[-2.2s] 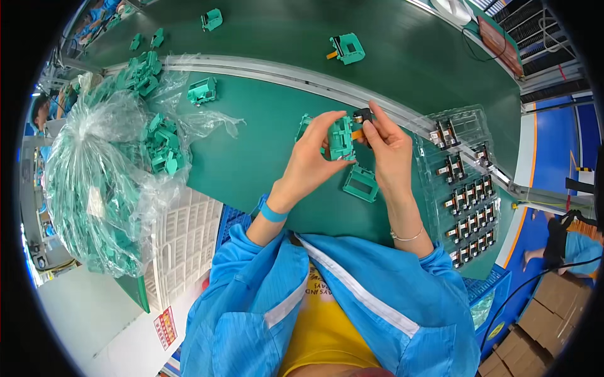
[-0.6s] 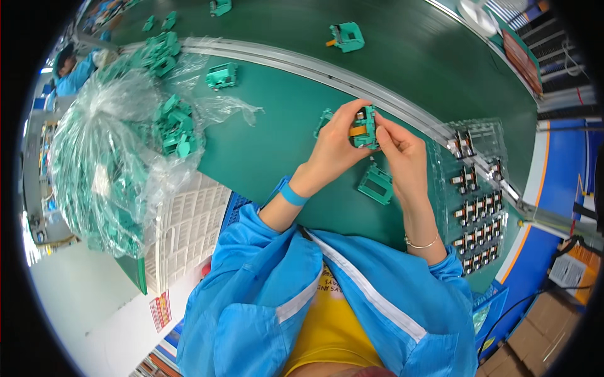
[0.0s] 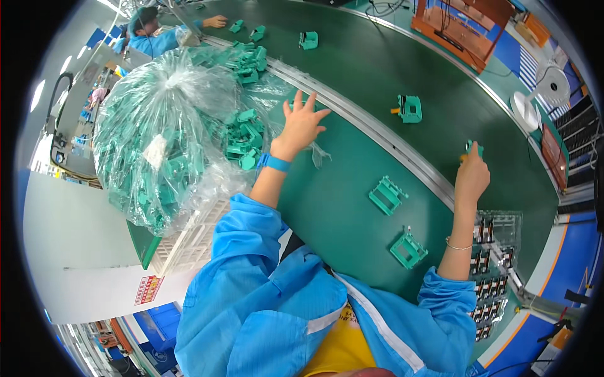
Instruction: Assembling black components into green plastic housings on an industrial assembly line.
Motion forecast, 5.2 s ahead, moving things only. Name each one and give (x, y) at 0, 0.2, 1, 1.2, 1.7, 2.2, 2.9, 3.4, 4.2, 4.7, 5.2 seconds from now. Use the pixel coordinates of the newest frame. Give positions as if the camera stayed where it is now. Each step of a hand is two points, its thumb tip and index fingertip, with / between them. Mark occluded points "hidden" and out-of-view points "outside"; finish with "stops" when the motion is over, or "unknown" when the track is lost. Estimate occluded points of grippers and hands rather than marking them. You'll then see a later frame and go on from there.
green plastic housing: (474, 150) (469, 161) (461, 129) stops
green plastic housing: (309, 110) (306, 112) (381, 155) (378, 178) (379, 190) (404, 183) (416, 180) (419, 179) (418, 181) (460, 159) (439, 137)
green plastic housing: (387, 195) (387, 195) (387, 195) (387, 195) (387, 195) (387, 195) (387, 195) (387, 195) (387, 195) (387, 195) (418, 181)
black component with orange ribbon: (467, 153) (462, 160) (451, 151) stops
black component with orange ribbon: (489, 230) (489, 230) (492, 222) (493, 231) (465, 208) (441, 182) (435, 174) (434, 174) (418, 179) (459, 155) (430, 135)
left hand: (320, 129)/(327, 110) (311, 133)/(318, 114) (381, 166)/(380, 135) (378, 192)/(383, 150) (387, 219)/(394, 170) (408, 210)/(406, 164) (417, 203)/(420, 162) (419, 198)/(427, 160) (422, 205)/(424, 163) (389, 196)/(402, 155) (397, 187)/(404, 168)
right hand: (468, 158)/(473, 143) (464, 170)/(470, 160) (487, 224)/(495, 218) (489, 234)/(495, 228) (472, 215)/(472, 203) (438, 185)/(442, 175) (432, 183)/(435, 171) (432, 185)/(435, 179) (433, 190)/(431, 179) (465, 165)/(469, 158) (499, 189)/(502, 186)

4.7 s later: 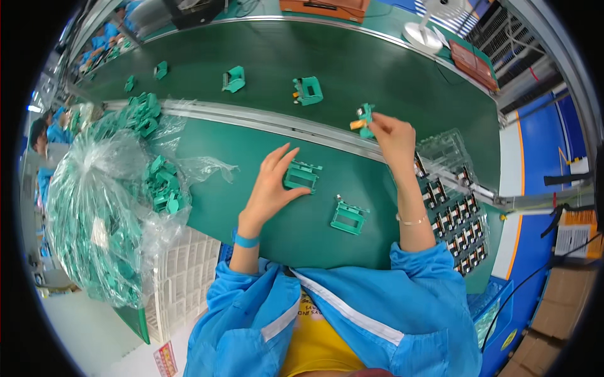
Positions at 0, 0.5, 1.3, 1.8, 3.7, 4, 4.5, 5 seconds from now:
green plastic housing: (366, 121) (319, 84) stops
green plastic housing: (302, 176) (315, 170) (298, 177) (327, 195) (314, 175) (358, 141) (395, 134) (381, 104)
black component with orange ribbon: (361, 118) (308, 83) stops
black component with orange ribbon: (419, 165) (411, 161) (396, 154) (324, 165) (311, 173) (352, 144) (386, 136) (371, 103)
left hand: (304, 192)/(297, 149) (309, 180)/(306, 160) (285, 173)/(288, 154) (329, 205)/(318, 162) (327, 198)/(317, 158) (301, 181)/(290, 142) (177, 172)/(171, 165) (170, 148)/(164, 142)
right hand: (371, 125)/(373, 116) (422, 130)/(425, 126) (396, 162)/(396, 149) (331, 177)/(331, 156) (328, 185)/(321, 178) (365, 150)/(368, 149) (392, 156)/(395, 143) (452, 178)/(455, 174)

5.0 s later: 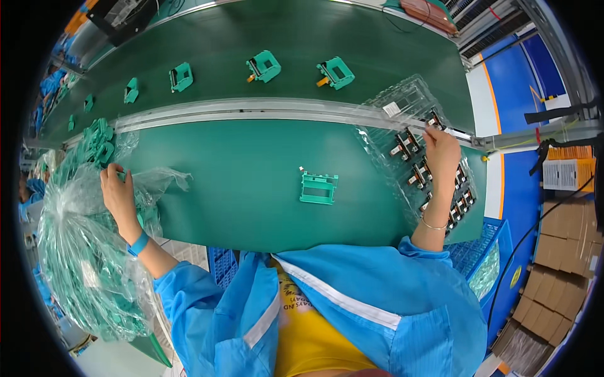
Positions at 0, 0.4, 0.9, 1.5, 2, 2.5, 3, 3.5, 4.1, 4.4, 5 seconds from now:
green plastic housing: (121, 175) (222, 155) (233, 160) (291, 153) (292, 151) (298, 169) (296, 170) (350, 138) (379, 114) (313, 78) (313, 78)
green plastic housing: (318, 188) (318, 188) (318, 188) (318, 188) (318, 188) (318, 188) (318, 188) (318, 188) (318, 188) (321, 215) (302, 202)
black component with orange ribbon: (412, 140) (418, 133) (342, 109) (305, 126) (297, 140) (305, 162) (299, 162) (336, 155) (318, 102) (309, 81) (309, 81)
left hand: (125, 175)/(117, 171) (228, 156)/(215, 132) (246, 176)/(225, 139) (303, 175)/(276, 133) (303, 173)/(277, 133) (305, 189)/(287, 148) (300, 193)/(284, 157) (316, 237)/(284, 197) (191, 212)/(188, 212) (194, 201)/(184, 188) (297, 206)/(305, 175)
right hand: (424, 134)/(427, 129) (418, 136)/(425, 129) (349, 133)/(346, 118) (315, 138)/(313, 122) (305, 154)/(303, 139) (311, 173)/(305, 160) (303, 176)/(300, 165) (342, 170)/(339, 153) (350, 186)/(346, 164) (310, 220)/(297, 209) (305, 198)/(283, 174)

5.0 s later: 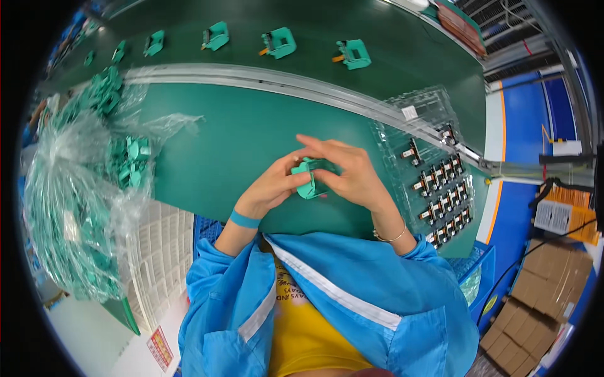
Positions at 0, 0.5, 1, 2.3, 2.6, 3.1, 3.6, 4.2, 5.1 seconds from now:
green plastic housing: (310, 178) (315, 156) (304, 144) (319, 141) (319, 146) (333, 102) (374, 59) (349, 63) (349, 63)
green plastic housing: hidden hidden hidden hidden hidden hidden hidden (273, 119) (266, 133)
black component with orange ribbon: (413, 152) (414, 148) (359, 132) (329, 130) (319, 143) (329, 99) (362, 57) (338, 62) (338, 62)
black component with orange ribbon: (448, 135) (448, 135) (448, 135) (448, 135) (448, 135) (448, 135) (448, 135) (451, 120) (456, 120)
left hand: (309, 179)/(321, 150) (326, 180)/(323, 130) (321, 172)/(308, 118) (324, 166)/(310, 121) (319, 164)/(308, 126) (274, 143)/(257, 98) (134, 144)/(123, 126) (255, 121)/(277, 98) (274, 152)/(263, 102)
right hand: (318, 173)/(302, 143) (415, 154)/(423, 140) (364, 154)/(362, 124) (330, 140)/(325, 126) (322, 142)/(314, 134) (326, 110)/(323, 95) (377, 68)/(377, 61) (456, 123)/(458, 122) (463, 130)/(463, 121)

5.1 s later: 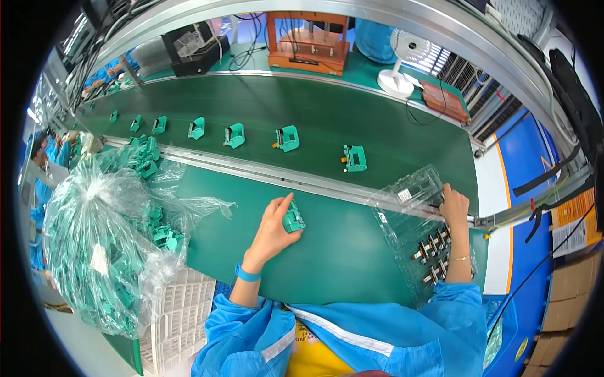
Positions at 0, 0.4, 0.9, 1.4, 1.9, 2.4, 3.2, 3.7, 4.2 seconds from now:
green plastic housing: (293, 217) (309, 225) (329, 231) (315, 221) (320, 222) (321, 226) (330, 239) (324, 220) (375, 166)
black component with orange ribbon: (444, 193) (444, 216) (394, 223) (333, 208) (325, 209) (324, 216) (331, 232) (320, 218) (367, 168)
left hand: (298, 231)/(291, 195) (305, 251)/(295, 216) (321, 259)/(311, 227) (317, 242)/(301, 207) (322, 236)/(309, 205) (322, 237)/(313, 206) (324, 254)/(324, 221) (324, 242)/(315, 203) (185, 220)/(186, 207)
right hand: (448, 201)/(447, 193) (444, 223)/(445, 219) (396, 236)/(399, 219) (337, 218)/(334, 211) (330, 218)/(327, 210) (326, 226)/(322, 218) (329, 237)/(327, 231) (322, 221)/(319, 213) (365, 173)/(368, 175)

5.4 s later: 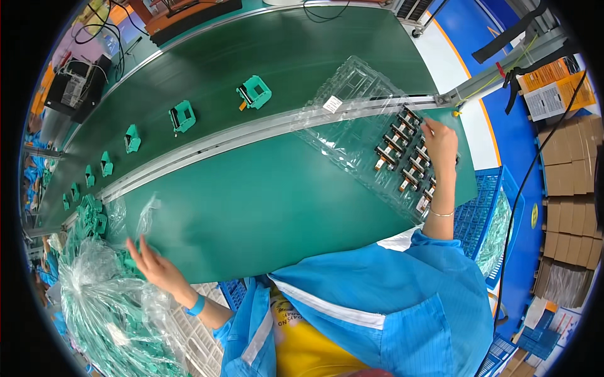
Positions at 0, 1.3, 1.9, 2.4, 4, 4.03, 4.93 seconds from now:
green plastic housing: hidden (223, 234) (229, 234) (237, 223) (251, 239) (251, 239) (239, 219)
black component with orange ribbon: (412, 116) (420, 129) (415, 128) (399, 121) (243, 207) (243, 208) (242, 200)
left hand: (149, 250)/(142, 233) (241, 242)/(209, 221) (254, 244)/(213, 217) (249, 237)/(223, 212) (260, 248)/(243, 222) (262, 248)/(244, 221) (261, 231)/(224, 202)
right hand: (424, 126)/(426, 119) (427, 134)/(424, 127) (407, 132)/(420, 140) (406, 132)/(411, 125) (253, 213)/(246, 206) (253, 214)/(246, 207) (252, 209)/(248, 196)

